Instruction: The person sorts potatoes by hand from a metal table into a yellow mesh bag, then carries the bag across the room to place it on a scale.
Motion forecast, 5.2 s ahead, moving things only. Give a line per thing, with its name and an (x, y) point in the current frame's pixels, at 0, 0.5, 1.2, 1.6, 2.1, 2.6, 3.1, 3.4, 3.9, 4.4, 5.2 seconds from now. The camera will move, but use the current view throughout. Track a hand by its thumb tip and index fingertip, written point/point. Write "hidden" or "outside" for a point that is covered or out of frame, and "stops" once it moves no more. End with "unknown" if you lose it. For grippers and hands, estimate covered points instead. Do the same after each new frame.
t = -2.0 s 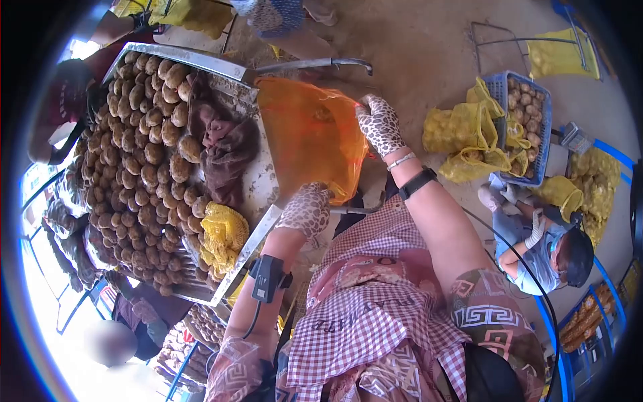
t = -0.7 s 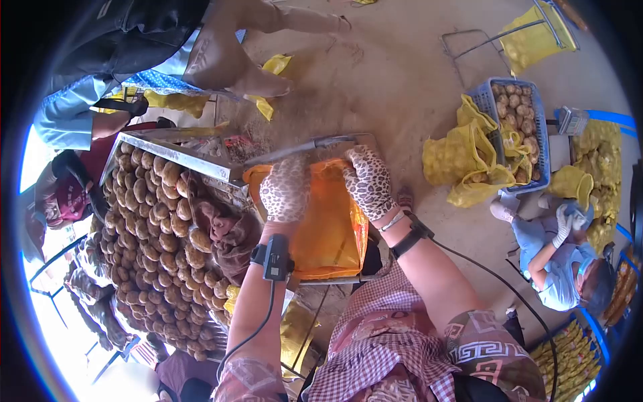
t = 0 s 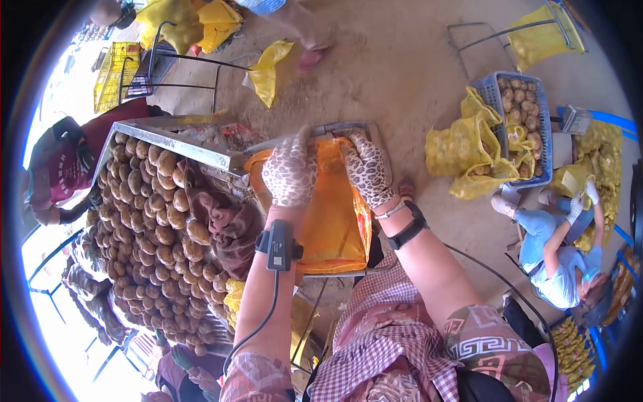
left hand: (309, 149)/(307, 127) (310, 145)/(307, 128) (310, 141)/(304, 123) (326, 180)/(312, 153) (363, 296)/(363, 289) (331, 264)/(349, 265) (343, 262)/(360, 263) (342, 272)/(361, 270) (288, 350)/(300, 335) (267, 348)/(252, 337) (296, 375)/(298, 374)
right hand: (344, 149)/(342, 135) (344, 142)/(344, 133) (343, 140)/(344, 130) (341, 152)/(341, 142) (343, 142)/(354, 129) (329, 133)/(331, 122) (335, 132)/(337, 122) (345, 145)/(345, 121) (277, 321)/(263, 313) (255, 316)/(248, 302) (274, 389)/(272, 383)

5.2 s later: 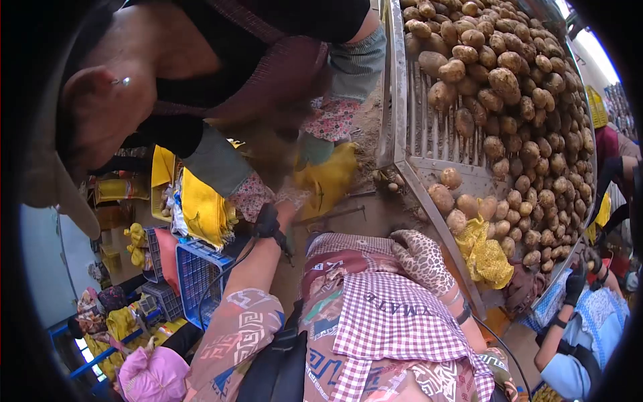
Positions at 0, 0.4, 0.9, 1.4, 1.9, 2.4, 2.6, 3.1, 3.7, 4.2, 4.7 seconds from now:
yellow mesh bag: (327, 181) (292, 176) (246, 191) (201, 234) (271, 266) (318, 303) (327, 321) (347, 361) (351, 382) outside outside
left hand: (310, 192)/(300, 185) (273, 202)/(272, 190) (201, 182)/(210, 181) (156, 242)/(163, 236) (237, 290)/(241, 284) (300, 349)/(297, 347) (316, 372)/(313, 369) (341, 398)/(336, 394) outside outside outside
right hand: (396, 247)/(396, 236) (333, 268)/(337, 262) (330, 283)/(334, 278) (361, 301)/(363, 296) (359, 323)/(361, 320) (313, 333)/(318, 326) (318, 339)/(327, 331) (335, 384)/(341, 370) outside outside outside

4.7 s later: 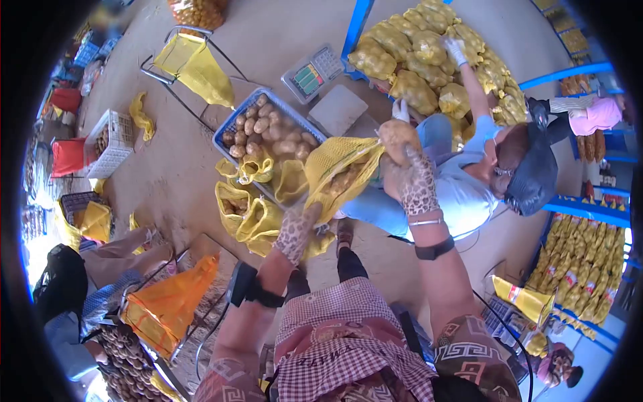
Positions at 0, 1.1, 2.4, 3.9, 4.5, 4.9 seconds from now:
yellow mesh bag: (340, 174) (360, 168) (369, 140) stops
large round potato: (398, 140) (410, 134) (286, 347) outside (254, 400) (243, 353)
left hand: (317, 212)/(317, 205) (363, 190)/(362, 197) (266, 351)/(282, 333) outside outside/(248, 394) (233, 382)/(231, 367)
right hand: (405, 146)/(400, 131) (410, 132)/(409, 132) (295, 367)/(277, 340) outside/(286, 388) (266, 400)/(240, 381) (241, 358)/(237, 343)

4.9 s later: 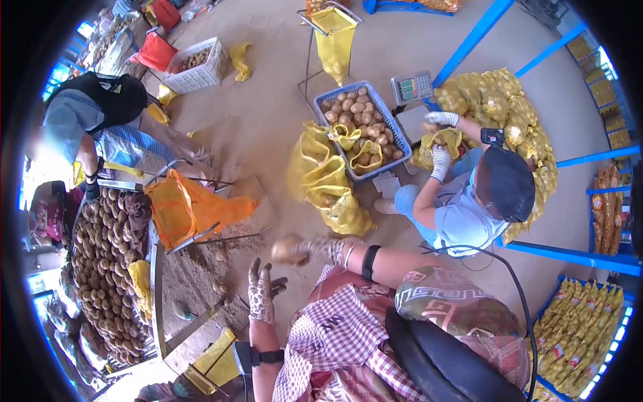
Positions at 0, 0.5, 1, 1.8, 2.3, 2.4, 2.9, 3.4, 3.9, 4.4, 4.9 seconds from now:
large round potato: (286, 250) (366, 142) hidden hidden hidden hidden hidden hidden hidden hidden hidden
round muddy potato: hidden hidden hidden hidden (137, 322) (137, 322) (137, 322) (130, 339) (168, 382) (212, 375) hidden
oval muddy potato: hidden hidden hidden hidden (137, 306) (137, 306) (136, 306) (125, 304) (161, 368) (210, 366) hidden
left hand: (263, 270)/(262, 261) (269, 331)/(277, 329) (275, 349)/(275, 346) (162, 359)/(157, 358) (149, 316)/(143, 317) (150, 315)/(143, 314) (147, 330)/(136, 321) (128, 345)/(129, 331) (173, 388)/(163, 375) (212, 373)/(214, 372) (145, 346)/(141, 345)
right hand: (286, 250)/(281, 241) (365, 147)/(366, 149) (264, 268)/(266, 269) (154, 331)/(150, 329) (144, 292)/(145, 291) (140, 293)/(140, 289) (138, 312)/(129, 300) (115, 298)/(125, 306) (147, 362)/(157, 366) (140, 329)/(138, 324) (126, 321)/(117, 318)

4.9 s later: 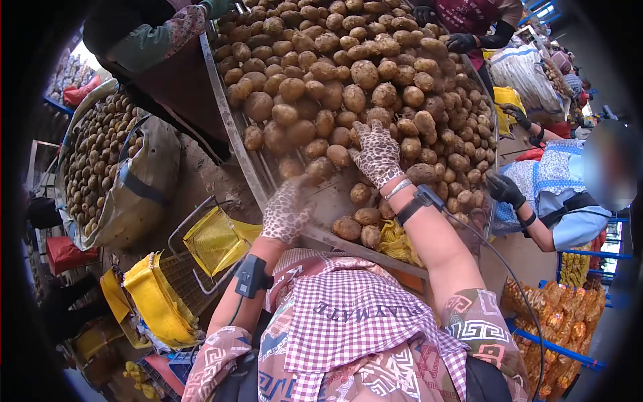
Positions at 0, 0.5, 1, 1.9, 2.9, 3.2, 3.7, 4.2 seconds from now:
pale muddy potato: (362, 137) (392, 160) (293, 226) hidden hidden hidden hidden hidden
oblong brown potato: (318, 171) (326, 174) (268, 212) hidden hidden hidden hidden hidden
large brown potato: (422, 175) (422, 175) (422, 175) (419, 175) (305, 239) (314, 235) (219, 245) hidden
round potato: hidden (365, 137) (365, 137) (365, 137) (359, 132) (330, 191) (211, 233) hidden
long potato: hidden hidden hidden hidden (325, 160) (325, 160) (320, 161) (312, 167)
left hand: (310, 200)/(306, 178) (318, 167)/(326, 162) (247, 213)/(279, 196) (207, 232)/(204, 229) (288, 209)/(309, 200) (298, 202)/(325, 197) (200, 232)/(211, 227) (257, 179)/(254, 161)
right hand: (353, 149)/(359, 122) (409, 153)/(393, 154) (300, 225)/(299, 201) (420, 173)/(439, 168) (356, 139)/(361, 119) (337, 189)/(325, 172) (322, 183)/(320, 165) (319, 155)/(302, 156)

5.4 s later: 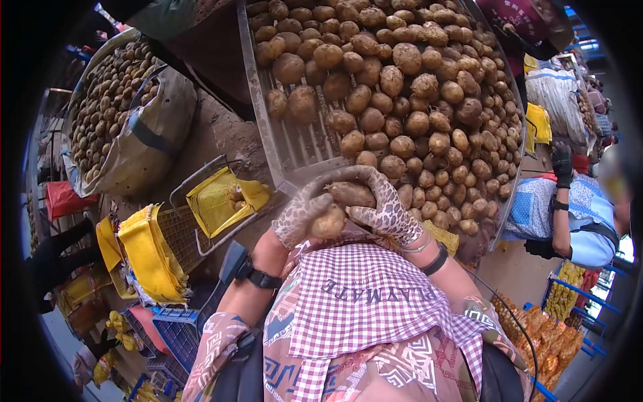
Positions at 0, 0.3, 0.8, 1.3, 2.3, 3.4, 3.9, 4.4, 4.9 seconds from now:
long potato: (351, 194) (319, 200) (221, 197) hidden hidden hidden hidden hidden hidden
oval potato: (327, 221) (317, 232) hidden hidden hidden hidden hidden hidden hidden
small round potato: hidden hidden hidden hidden (421, 170) (276, 193) (219, 193) hidden hidden
small brown potato: hidden hidden hidden hidden (388, 189) (282, 225) (228, 205) hidden hidden
small brown potato: hidden hidden hidden hidden hidden (307, 198) (237, 193) hidden hidden
oval tan potato: hidden hidden hidden hidden hidden (436, 144) (412, 122) (412, 133) (372, 146)
large oblong potato: (302, 105) (302, 105) (302, 105) (302, 105) (302, 105) (302, 105) (302, 105) (300, 100) (317, 123)
left hand: (329, 194)/(340, 179) (307, 216)/(309, 186) (208, 197)/(216, 197) (298, 174)/(301, 165) (397, 158)/(407, 159) (249, 190)/(281, 176) (211, 190)/(217, 194) (300, 116)/(309, 89) (289, 122)/(327, 117)
right hand: (349, 214)/(342, 172) (334, 222)/(332, 169) (421, 189)/(425, 178) (422, 179)/(425, 172) (430, 172)/(425, 158) (344, 198)/(339, 173) (411, 133)/(421, 108) (404, 140)/(416, 123) (368, 160)/(369, 135)

